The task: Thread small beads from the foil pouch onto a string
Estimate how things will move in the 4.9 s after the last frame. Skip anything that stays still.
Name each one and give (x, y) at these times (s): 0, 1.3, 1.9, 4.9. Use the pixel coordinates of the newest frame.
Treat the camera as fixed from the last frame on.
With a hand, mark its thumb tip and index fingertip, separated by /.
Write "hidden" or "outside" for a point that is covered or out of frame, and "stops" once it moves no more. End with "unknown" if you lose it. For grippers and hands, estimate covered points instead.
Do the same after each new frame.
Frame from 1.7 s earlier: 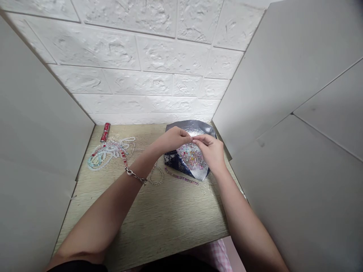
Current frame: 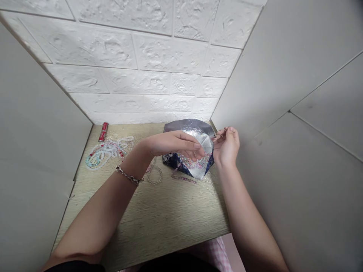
thin string with small pink and purple beads: (181, 177) (180, 175) (180, 175) (183, 169)
left hand: (202, 148)/(204, 156) (196, 135)/(197, 142) (186, 127)/(186, 135) (158, 137)/(161, 142)
right hand: (231, 127)/(226, 131) (199, 136)/(196, 136) (203, 134)/(201, 130) (214, 110)/(204, 112)

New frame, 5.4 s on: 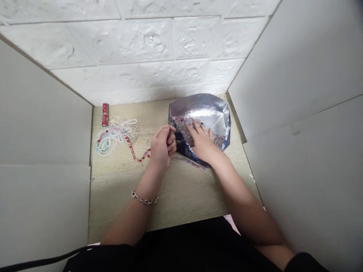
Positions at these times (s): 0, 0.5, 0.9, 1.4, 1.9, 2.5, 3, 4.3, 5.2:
left hand: (170, 125)/(174, 132) (187, 138)/(192, 136) (181, 141)/(187, 142) (181, 140)/(186, 140) (181, 140)/(188, 140) (186, 137)/(189, 141) (187, 138)/(189, 138) stops
right hand: (189, 145)/(186, 125) (205, 132)/(208, 114) (206, 132)/(200, 123) (201, 135)/(194, 135) (196, 139)/(191, 140) (196, 134)/(193, 136) (197, 132)/(196, 134) (193, 131)/(192, 128) (193, 132)/(191, 128)

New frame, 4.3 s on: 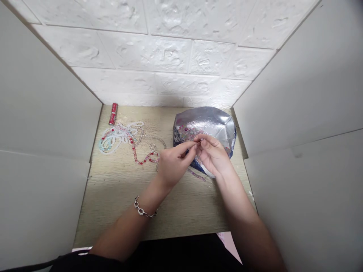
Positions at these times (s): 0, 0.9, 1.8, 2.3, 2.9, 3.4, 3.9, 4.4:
left hand: (194, 148)/(197, 146) (194, 147)/(197, 145) (195, 143)/(198, 147) (196, 143)/(200, 135) (200, 150)/(195, 150) (200, 153)/(195, 157) (201, 152)/(198, 155) (199, 150)/(195, 151)
right hand: (201, 141)/(199, 138) (200, 142)/(198, 138) (197, 141)/(191, 142) (200, 144)/(196, 140) (198, 145)/(196, 146) (198, 149)/(198, 150) (200, 148)/(201, 151) (196, 146)/(197, 146)

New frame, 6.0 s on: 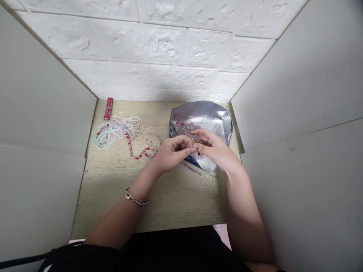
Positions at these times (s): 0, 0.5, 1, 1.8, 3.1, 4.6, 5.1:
left hand: (196, 150)/(191, 151) (195, 144)/(192, 149) (195, 152)/(189, 154) (193, 147)/(187, 150) (183, 134)/(185, 127) (165, 123)/(179, 129) (166, 123)/(181, 130)
right hand: (194, 145)/(192, 134) (193, 144)/(194, 132) (193, 149)/(192, 131) (191, 145)/(191, 130) (194, 144)/(192, 147) (180, 162)/(181, 167) (183, 168)/(183, 169)

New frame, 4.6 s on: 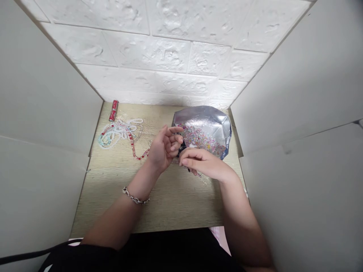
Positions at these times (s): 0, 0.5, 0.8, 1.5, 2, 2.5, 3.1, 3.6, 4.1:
left hand: (168, 125)/(181, 131) (169, 124)/(184, 132) (178, 130)/(186, 134) (190, 136)/(191, 140) (192, 139)/(192, 141) (190, 139)/(189, 143) stops
right hand: (182, 162)/(182, 167) (184, 167)/(184, 169) (198, 161)/(196, 167) (203, 142)/(200, 139) (201, 133)/(196, 130) (201, 136)/(198, 132) stops

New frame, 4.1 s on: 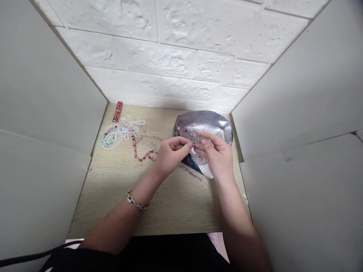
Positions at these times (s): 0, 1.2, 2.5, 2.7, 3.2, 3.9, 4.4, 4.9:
thin string with small pink and purple beads: (191, 174) (191, 173) (191, 174) (191, 175) (199, 184) (196, 182) (192, 175) (192, 173)
left hand: (192, 145)/(191, 148) (193, 144)/(192, 149) (191, 139)/(200, 156) (192, 143)/(201, 160) (205, 163)/(201, 171) (193, 151)/(204, 167) (203, 154)/(200, 161) (204, 153)/(197, 160)
right hand: (202, 140)/(200, 135) (202, 140)/(199, 136) (205, 147)/(207, 161) (212, 146)/(209, 161) unknown

